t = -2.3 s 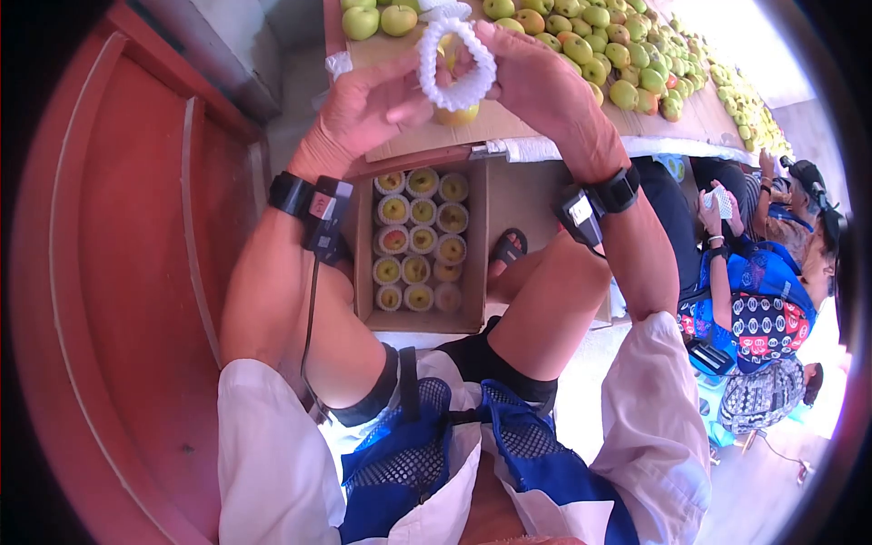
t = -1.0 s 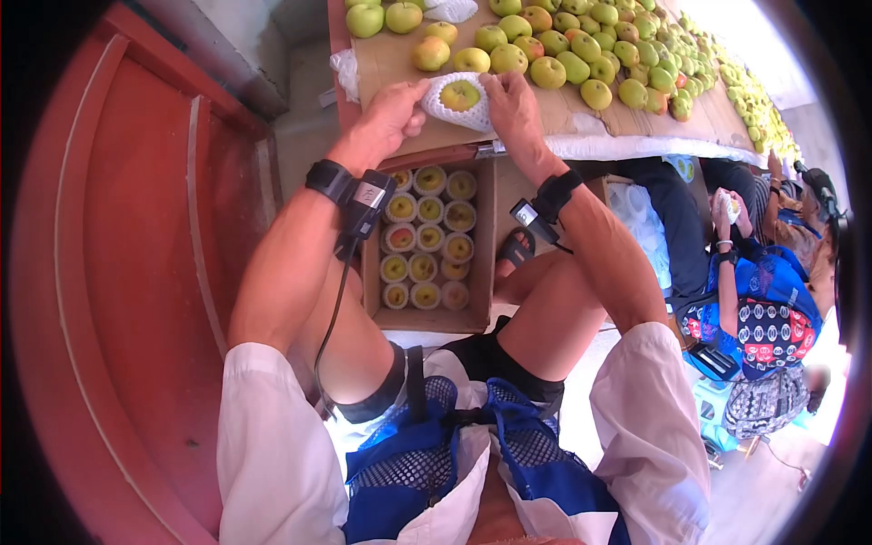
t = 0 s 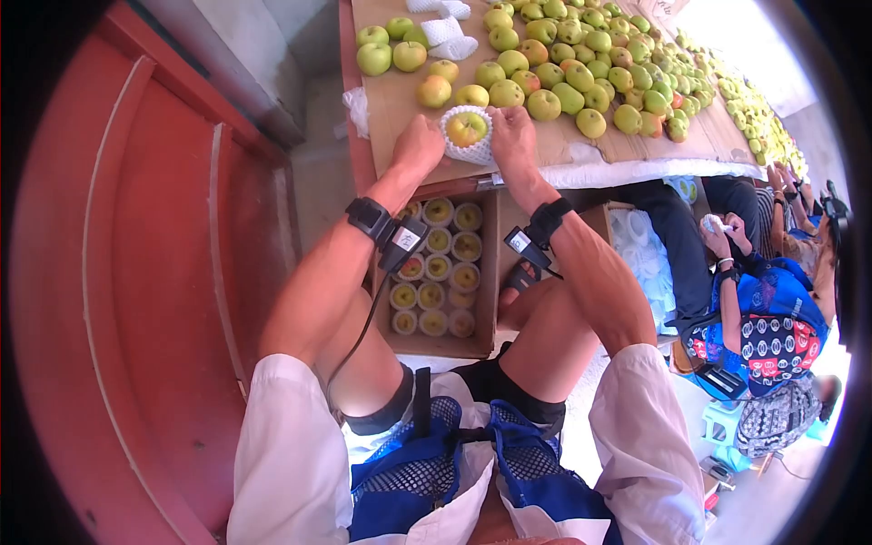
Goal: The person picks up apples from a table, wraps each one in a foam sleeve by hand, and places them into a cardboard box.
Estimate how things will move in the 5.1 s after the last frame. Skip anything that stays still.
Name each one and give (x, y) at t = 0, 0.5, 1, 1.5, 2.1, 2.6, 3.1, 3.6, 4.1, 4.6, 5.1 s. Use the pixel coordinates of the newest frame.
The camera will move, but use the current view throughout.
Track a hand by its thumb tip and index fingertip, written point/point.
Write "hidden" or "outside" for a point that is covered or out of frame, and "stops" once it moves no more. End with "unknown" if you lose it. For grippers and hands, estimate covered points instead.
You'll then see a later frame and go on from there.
yellow-green apple: (466, 129) (470, 120) (467, 123) (478, 143) (456, 136) (453, 211) (426, 228) (419, 272) (416, 293) (415, 283) (413, 284)
white foam net sleeve: (467, 142) (470, 131) (467, 134) (478, 144) (454, 140) (437, 213) (415, 235) (414, 274) (414, 293) (413, 282) (410, 284)
left hand: (434, 120)/(433, 129) (446, 102)/(459, 108) (459, 108)/(464, 101) (466, 130)/(474, 111) (446, 121)/(453, 109) (422, 179)/(456, 180) (428, 202)/(433, 206) unknown
right hand: (488, 108)/(495, 117) (492, 91)/(493, 96) (496, 87)/(488, 93) (501, 91)/(489, 97) (485, 96)/(491, 90) (448, 243)/(441, 168) (423, 245)/(426, 204) unknown

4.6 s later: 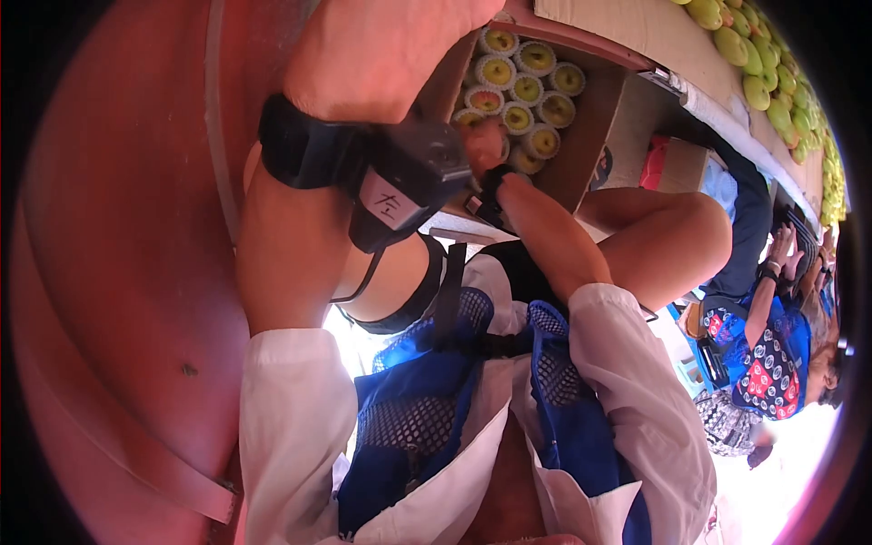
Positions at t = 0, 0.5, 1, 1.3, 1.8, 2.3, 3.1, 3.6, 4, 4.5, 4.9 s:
white foam net sleeve: hidden hidden hidden hidden hidden hidden hidden (717, 201) (731, 256) (799, 231) (739, 73)
white foam net sleeve: hidden hidden hidden hidden hidden hidden hidden hidden (746, 254) (835, 243) hidden
right hand: (462, 124)/(477, 115) (455, 129)/(489, 118) (460, 139)/(490, 126) (480, 137)/(495, 123) (722, 215)/(716, 187) (715, 291)/(713, 285) (707, 212)/(737, 213) (711, 214)/(723, 205) (723, 260)/(736, 255) (799, 253)/(809, 223) (747, 92)/(761, 49)

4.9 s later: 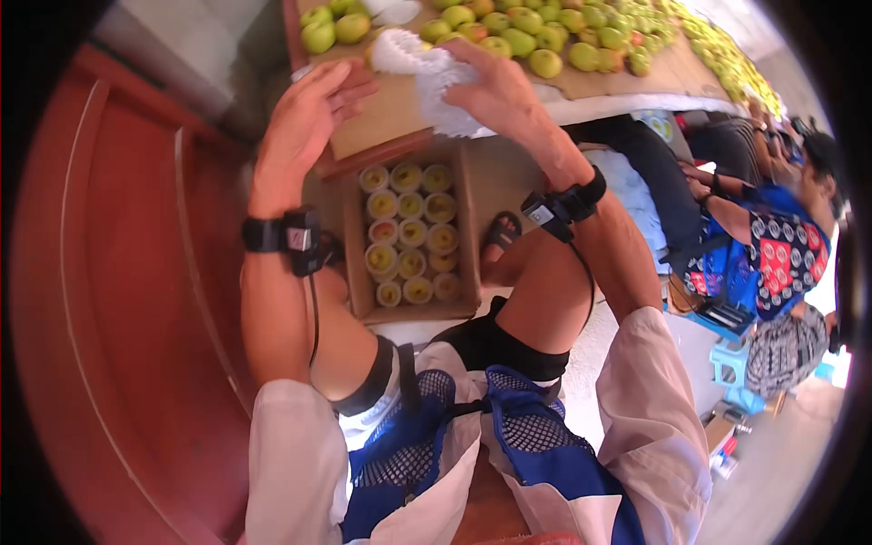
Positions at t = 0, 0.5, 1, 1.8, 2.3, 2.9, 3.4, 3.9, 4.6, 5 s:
white foam net sleeve: (439, 84) (398, 83) (413, 68) (418, 61) (430, 48) (428, 39) (428, 44) (417, 38) (389, 38) (393, 50)
white foam net sleeve: (399, 52) (359, 58) (343, 66) (351, 56) (354, 69) (369, 73) (367, 75) (378, 59) stops
white foam net sleeve: (456, 116) (408, 105) hidden hidden hidden hidden hidden hidden hidden hidden
left hand: (340, 65)/(358, 63) (367, 63)/(367, 66) (336, 64)/(339, 65) (341, 63)/(351, 53) (343, 74)/(350, 69) (353, 74)/(351, 60) (344, 67)/(341, 58) (411, 47)/(398, 26) (361, 34)/(366, 26) (366, 28)/(383, 29)
right hand: (448, 90)/(443, 49) (415, 92)/(390, 55) (421, 80)/(406, 47) (434, 61)/(418, 41) (443, 40)/(442, 28) (443, 35)/(438, 28) (443, 41)/(450, 32) (428, 38)/(440, 36) (423, 39)/(413, 44) (424, 35)/(421, 40)

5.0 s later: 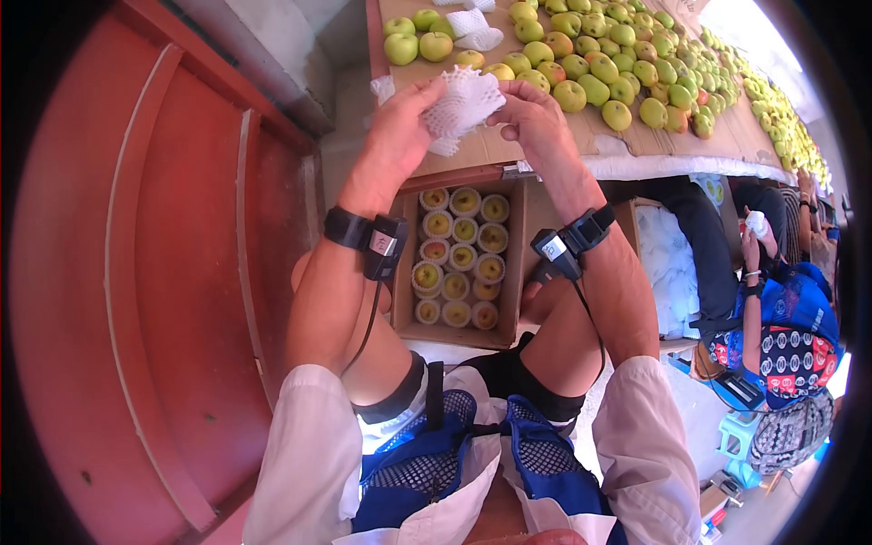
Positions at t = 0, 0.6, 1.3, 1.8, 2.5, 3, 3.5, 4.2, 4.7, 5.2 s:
white foam net sleeve: (463, 104) (466, 109) (466, 92) (488, 97) (475, 80) (457, 94) (444, 104) (433, 132) (390, 150) (358, 160)
white foam net sleeve: (444, 144) (444, 144) (444, 144) (444, 144) (444, 144) (444, 144) (444, 144) (444, 144) (444, 144) (419, 137)
left hand: (438, 79)/(455, 78) (454, 91)/(444, 84) (435, 77)/(442, 77) (464, 84)/(453, 70) (459, 83)/(466, 73) (459, 94)/(463, 81) (449, 85)/(460, 72) (428, 79)/(449, 90) (367, 81)/(386, 118) (318, 82)/(338, 108)
right hand: (495, 91)/(492, 93) (493, 89)/(497, 77) (514, 73)/(503, 74) (502, 96)/(498, 82) (502, 84)/(501, 78) (479, 99)/(489, 87) (458, 118)/(459, 93) (434, 146)/(428, 154) (393, 178)/(391, 178) (439, 132)/(433, 118)

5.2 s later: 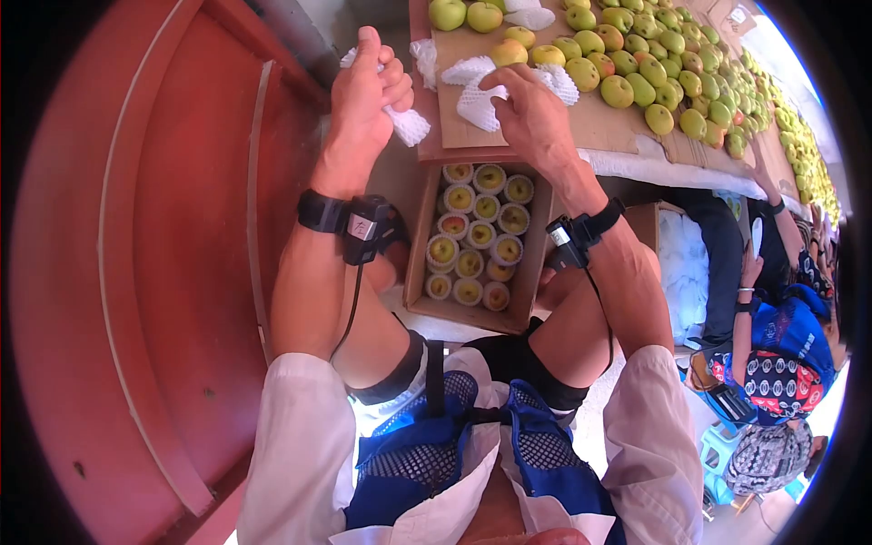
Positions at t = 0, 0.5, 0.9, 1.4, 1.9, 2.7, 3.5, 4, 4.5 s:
white foam net sleeve: (402, 120) (410, 126) (435, 127) (446, 132) (451, 131) (457, 142) (446, 147) (449, 152) (468, 143)
white foam net sleeve: (480, 105) (514, 76) (504, 74) (508, 79) (509, 83) (517, 97) (499, 96) (521, 100) (547, 100)
left hand: (367, 29)/(386, 60) (424, 51)/(425, 66) (480, 70)/(479, 68) (496, 81)/(496, 69) (481, 69)/(491, 71) (492, 81)/(497, 75) (492, 90)/(492, 90) (498, 111)/(498, 99) (501, 90)/(502, 85)
right hand: (491, 104)/(486, 87) (526, 84)/(526, 81) (538, 71)/(530, 78) (540, 76)/(529, 82) (542, 76)/(521, 80) (541, 78)/(521, 71) (516, 97)/(516, 80) (549, 71)/(528, 69) (560, 70)/(541, 66)

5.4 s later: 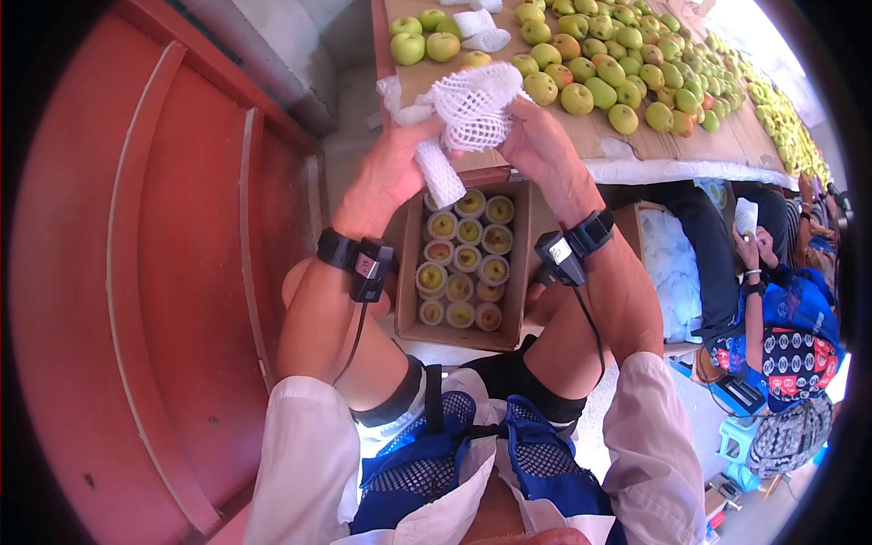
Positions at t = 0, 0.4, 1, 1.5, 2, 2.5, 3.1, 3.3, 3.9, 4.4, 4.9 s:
white foam net sleeve: (436, 169) (423, 163) (418, 169) (415, 114) (425, 164) (428, 157) (435, 161) (425, 143) (425, 137) (402, 153) (370, 163)
white foam net sleeve: (477, 106) (463, 104) (483, 108) (464, 107) (458, 107) (457, 108) (449, 132) (442, 138) (432, 137) (408, 156) (378, 167)
left hand: (438, 111)/(449, 98) (426, 105)/(436, 94) (444, 103)/(449, 108) (450, 114)/(441, 106) (444, 105)/(445, 102) (416, 89)/(432, 93) (428, 89)/(449, 95) (436, 97)/(440, 89) (419, 95)/(443, 99) (406, 105)/(406, 110) (340, 88)/(356, 117)
right hand: (504, 92)/(483, 83) (481, 108)/(464, 80) (486, 90)/(481, 83) (477, 106)/(487, 98) (457, 130)/(472, 106) (467, 129)/(471, 105) (450, 149)/(451, 124) (439, 160)/(450, 123) (439, 152)/(435, 132) (413, 169)/(399, 165) (378, 181)/(376, 167)

